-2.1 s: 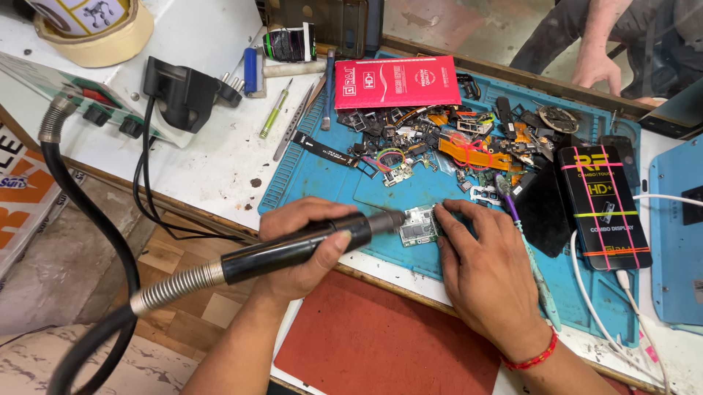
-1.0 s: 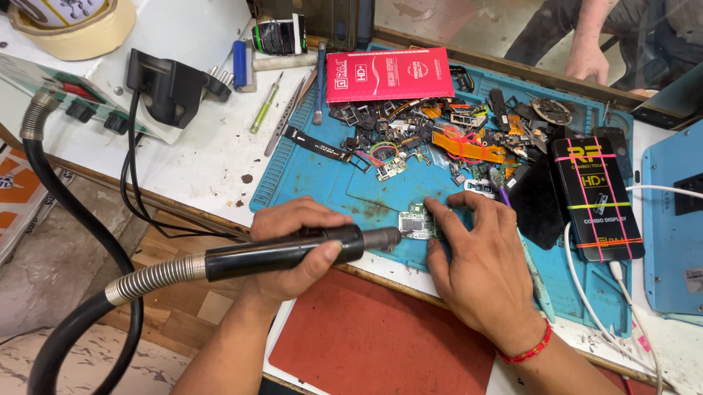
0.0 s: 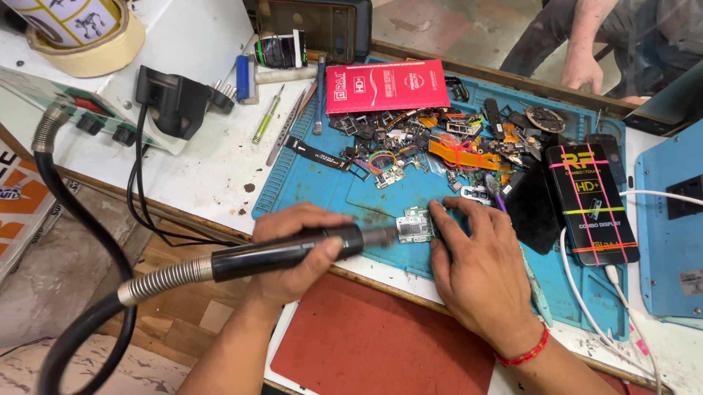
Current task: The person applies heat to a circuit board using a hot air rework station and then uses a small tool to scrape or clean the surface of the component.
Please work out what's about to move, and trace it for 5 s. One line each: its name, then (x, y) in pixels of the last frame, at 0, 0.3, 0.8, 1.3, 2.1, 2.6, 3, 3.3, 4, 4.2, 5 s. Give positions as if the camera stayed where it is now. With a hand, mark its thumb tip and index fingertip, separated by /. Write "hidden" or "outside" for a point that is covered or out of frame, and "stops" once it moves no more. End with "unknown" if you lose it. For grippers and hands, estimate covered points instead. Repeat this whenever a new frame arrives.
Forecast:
left hand: (339, 245)/(341, 223) (331, 230)/(333, 210) (330, 235)/(334, 215) (339, 242)/(341, 221) (347, 258)/(351, 233) (344, 247)/(348, 224) (348, 249)/(348, 225) (349, 258)/(353, 233) (334, 252)/(339, 231) (327, 244)/(333, 226) (335, 252)/(340, 230)
right hand: (435, 244)/(433, 203) (435, 243)/(436, 202) (433, 246)/(434, 205) (434, 246)/(434, 206) (436, 247)/(434, 210) (435, 246)/(434, 208) (434, 244)/(434, 207) (435, 246)/(434, 207) (435, 243)/(436, 207) (442, 243)/(437, 207) (450, 246)/(433, 207)

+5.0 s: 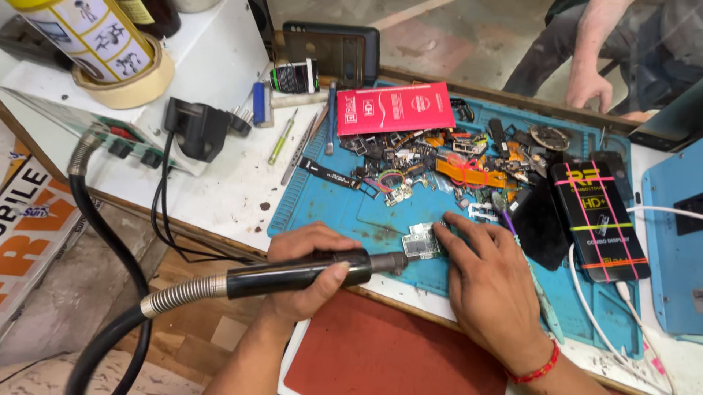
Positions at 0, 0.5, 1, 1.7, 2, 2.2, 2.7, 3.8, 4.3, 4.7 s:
black hot air gun handpiece: (304, 273) (306, 269) (303, 267) (289, 264) (301, 265) (289, 263) (285, 270) (311, 275) (308, 275) (300, 277)
left hand: (345, 269)/(349, 247) (348, 263)/(349, 242) (345, 262)/(348, 241) (321, 248)/(330, 235) (338, 251)/(340, 238) (323, 247)/(334, 236) (323, 255)/(329, 241) (353, 265)/(352, 242) (351, 260)/(348, 238) (342, 259)/(341, 241)
right hand: (456, 262)/(438, 223) (452, 260)/(437, 224) (453, 261)/(437, 222) (447, 259)/(438, 224) (446, 263)/(433, 225) (445, 263)/(432, 227) stops

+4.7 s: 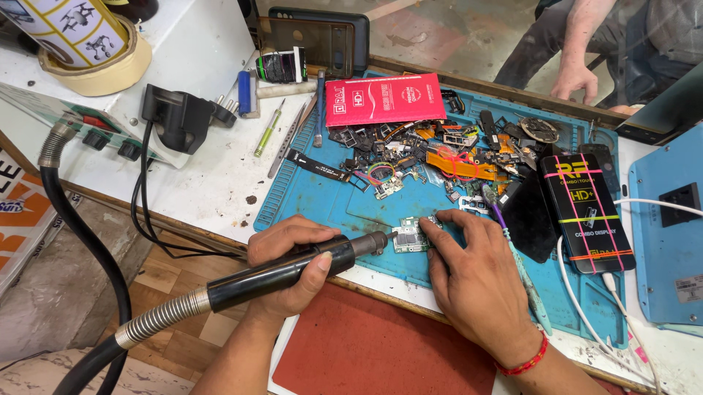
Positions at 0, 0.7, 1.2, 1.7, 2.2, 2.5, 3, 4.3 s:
left hand: (332, 255)/(330, 235) (342, 264)/(340, 241) (341, 265)/(340, 243) (342, 270)/(339, 244) (339, 267)/(341, 245) (333, 252)/(331, 232) (329, 250)/(331, 229) (339, 253)/(338, 233)

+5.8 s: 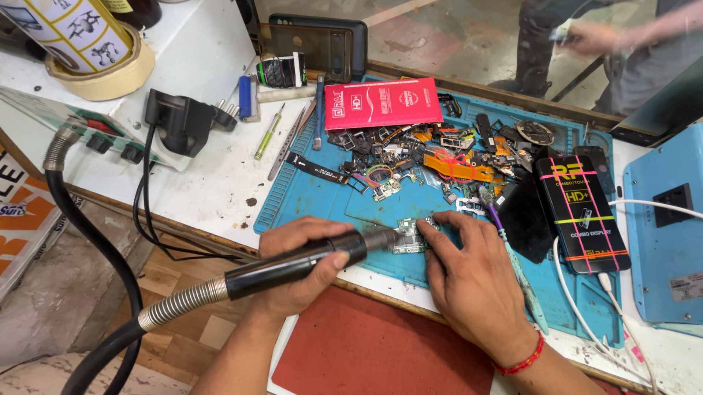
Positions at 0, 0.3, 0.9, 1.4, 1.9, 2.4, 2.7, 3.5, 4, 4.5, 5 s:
black hot air gun handpiece: (301, 264) (298, 262) (300, 265) (298, 272) (296, 270) (295, 282) (293, 278) (299, 282) (298, 281) (294, 280) (298, 269)
small green circuit board: (413, 236) (414, 237) (414, 237) (414, 237) (414, 237) (415, 250) (416, 250) (416, 248) stops
left hand: (347, 257)/(345, 231) (342, 252)/(342, 226) (345, 255)/(343, 231) (342, 271)/(347, 248) (341, 262)/(345, 243) (339, 270)/(339, 249) (339, 265)/(339, 246) (344, 270)/(341, 249) (343, 263)/(340, 242) (342, 262)/(339, 241) (346, 260)/(341, 229)
right hand: (431, 255)/(422, 222) (431, 256)/(424, 222) (432, 256)/(424, 224) (432, 258)/(423, 224) (435, 257)/(426, 223) (434, 267)/(423, 236) (436, 268)/(425, 236) (436, 267)/(424, 235) (435, 265)/(425, 233) stops

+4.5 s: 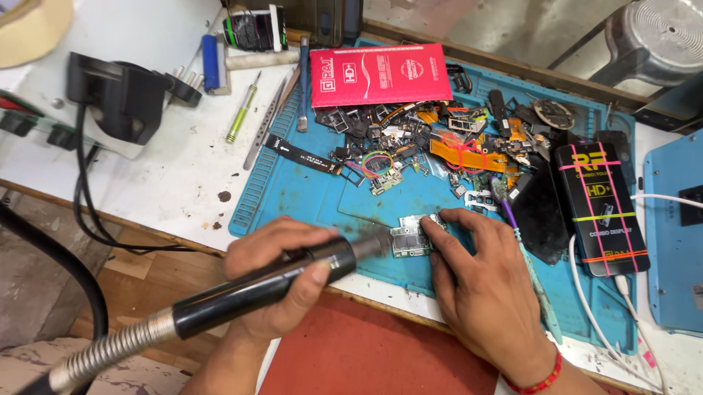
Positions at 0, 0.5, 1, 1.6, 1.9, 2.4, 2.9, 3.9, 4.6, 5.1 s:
black hot air gun handpiece: (274, 286) (278, 273) (281, 269) (277, 287) (264, 289) (255, 303) (242, 297) (251, 297) (256, 296) (250, 300)
left hand: (331, 264)/(327, 236) (336, 262)/(329, 222) (343, 257)/(332, 222) (340, 271)/(333, 237) (321, 276)/(320, 239) (311, 278)/(309, 244) (299, 278)/(302, 245) (311, 281)/(310, 246) (314, 279)/(313, 245) (306, 276)/(306, 250)
right hand: (437, 259)/(427, 221) (436, 256)/(424, 216) (435, 255)/(425, 215) (437, 264)/(441, 212) (434, 262)/(435, 212) (429, 267)/(428, 215) stops

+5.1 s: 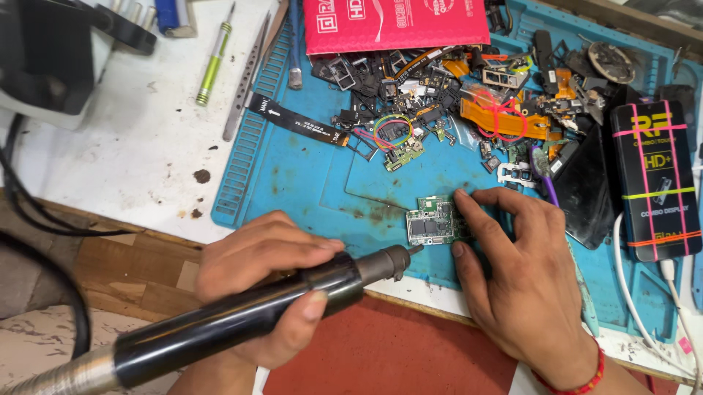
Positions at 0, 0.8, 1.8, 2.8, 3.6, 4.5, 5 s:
black hot air gun handpiece: (252, 315) (263, 270) (272, 274) (298, 280) (281, 197) (265, 199) (275, 204)
small green circuit board: (436, 222) (434, 222) (431, 225) (432, 229) (440, 231) (419, 222) (418, 224)
left hand: (317, 285)/(316, 247) (320, 253)/(324, 222) (334, 263)/(332, 226) (358, 272)/(353, 235) (338, 185)/(351, 181) (336, 196)/(345, 174) (344, 205)/(350, 187)
right hand: (460, 247)/(459, 195) (457, 248)/(461, 202) (457, 250)/(457, 204) (457, 251)/(461, 200) (464, 252)/(474, 194) (422, 250)/(453, 194) (434, 255)/(447, 200)

